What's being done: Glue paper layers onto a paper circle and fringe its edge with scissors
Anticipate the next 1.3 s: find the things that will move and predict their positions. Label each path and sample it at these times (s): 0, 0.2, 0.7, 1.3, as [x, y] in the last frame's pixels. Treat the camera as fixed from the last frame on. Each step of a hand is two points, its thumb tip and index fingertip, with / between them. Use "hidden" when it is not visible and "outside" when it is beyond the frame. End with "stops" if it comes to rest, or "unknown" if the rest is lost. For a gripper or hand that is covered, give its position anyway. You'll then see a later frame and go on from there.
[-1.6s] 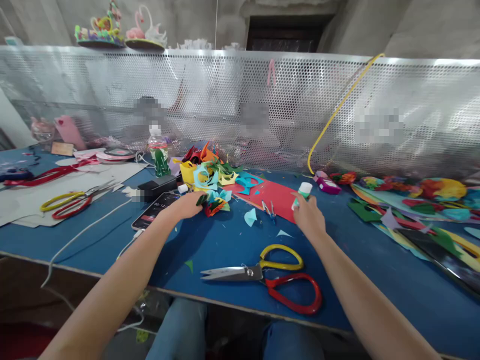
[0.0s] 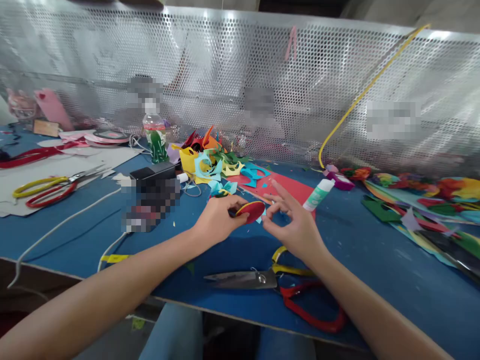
left hand: [246, 218]/[252, 212] [247, 213]/[251, 208] [245, 213]/[249, 208] [255, 221]/[246, 222]
right hand: [264, 215]/[268, 182] [256, 221]/[269, 180] [260, 215]/[262, 196] [260, 213]/[257, 213]

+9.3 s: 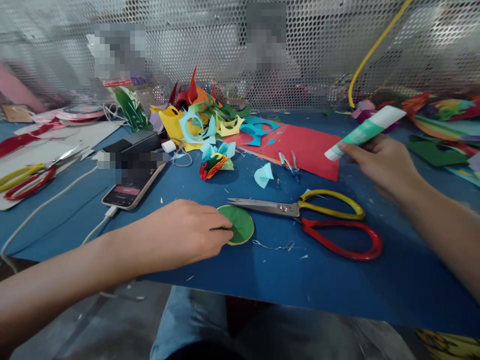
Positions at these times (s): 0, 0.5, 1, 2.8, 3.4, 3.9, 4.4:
green and white glue stick: [364, 133] [348, 140] [324, 152] [230, 200] [149, 230] hidden hidden
left hand: [225, 239]/[228, 246] [225, 240]/[230, 243] [230, 235]/[231, 242] [233, 228]/[238, 231] [235, 225]/[240, 225] [232, 226]/[239, 225] [246, 234]/[241, 226]
right hand: [336, 145]/[341, 144] [319, 155]/[323, 151] [320, 157]/[323, 136] [257, 224]/[261, 206] [235, 239]/[235, 216] unknown

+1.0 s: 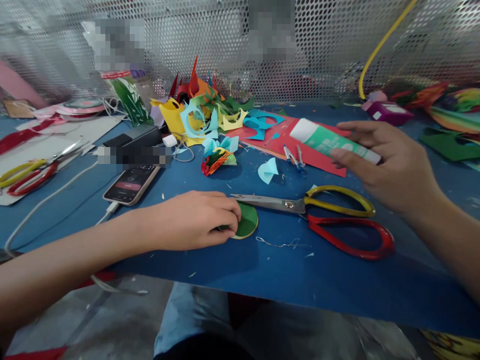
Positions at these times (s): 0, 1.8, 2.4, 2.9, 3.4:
layered red, yellow and green paper circle: [241, 220] [242, 218] [228, 219] [238, 221] [241, 218]
green and white glue stick: [335, 144] [234, 195] [145, 228] hidden hidden
left hand: [232, 231]/[234, 239] [235, 225]/[241, 227] [238, 221]/[243, 221] [234, 223]/[242, 222] [249, 230]/[243, 223]
right hand: [329, 151]/[332, 128] [261, 221]/[266, 201] [238, 236]/[237, 213] unknown

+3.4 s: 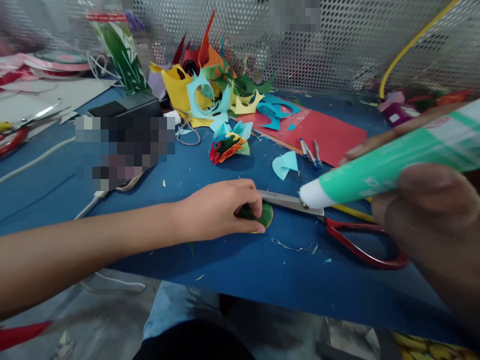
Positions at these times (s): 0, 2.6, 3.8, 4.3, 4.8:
layered red, yellow and green paper circle: [253, 214] [239, 222] [239, 216] [237, 212] [244, 215]
left hand: [261, 229]/[255, 220] [227, 233]/[250, 231] [250, 232]/[251, 221] [245, 225]/[245, 218] [242, 223]/[239, 231]

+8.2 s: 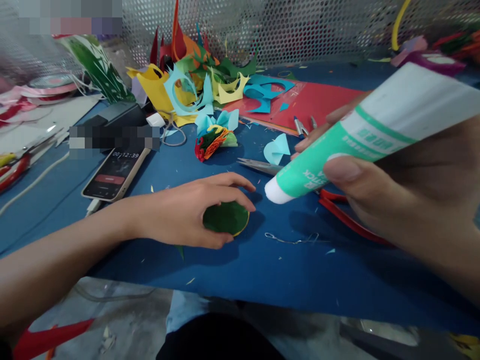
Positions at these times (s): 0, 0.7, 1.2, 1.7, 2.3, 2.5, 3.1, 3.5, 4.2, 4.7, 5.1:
layered red, yellow and green paper circle: [226, 217] [225, 208] [230, 206] [231, 207] [224, 210] [212, 207] [229, 207] [228, 206] [244, 206] [240, 206] [233, 208]
green and white glue stick: [364, 133] [357, 143] [313, 174] [287, 192] [254, 207] [231, 224] [320, 135] [316, 138] [316, 144] [321, 142] [335, 137]
left hand: [225, 236]/[254, 215] [220, 224]/[230, 217] [226, 219]/[225, 225] [235, 211]/[231, 216] [226, 201]/[235, 208] [221, 202]/[230, 213] [239, 212]/[236, 208] [221, 205]/[240, 202] [265, 213]/[241, 201] [248, 242]/[242, 201] [238, 230]/[241, 200]
right hand: [306, 162]/[341, 108] [305, 163]/[326, 146] [278, 194]/[288, 163] [258, 213]/[268, 185] [231, 231]/[236, 193] [214, 242]/[210, 205] [288, 157]/[302, 130] [296, 150]/[307, 126] [292, 155]/[304, 127] [298, 154]/[305, 121] [308, 149]/[314, 119]

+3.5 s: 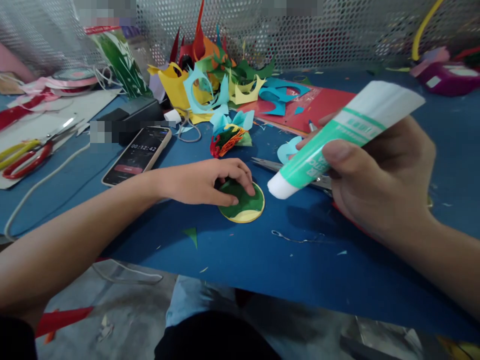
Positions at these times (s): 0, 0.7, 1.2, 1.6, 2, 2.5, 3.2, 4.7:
layered red, yellow and green paper circle: [241, 201] [256, 203] [253, 202] [246, 204] [256, 183] [241, 208] [245, 220] [225, 249]
green and white glue stick: [341, 138] [342, 142] [348, 140] [363, 136] [378, 129] [397, 101] [352, 128] [359, 124]
left hand: [235, 200]/[253, 199] [278, 210]/[254, 198] [260, 237]/[254, 198] [251, 224]/[254, 197] [253, 199]/[252, 196] [248, 201]/[250, 185] [254, 214]/[264, 199] [243, 236]/[234, 225]
right hand: [320, 148]/[332, 126] [318, 152]/[330, 127] [324, 151]/[333, 120] [336, 146]/[343, 119] [355, 133]/[363, 109] [394, 83]/[385, 102] [348, 112]/[353, 117] [366, 105]/[357, 113]

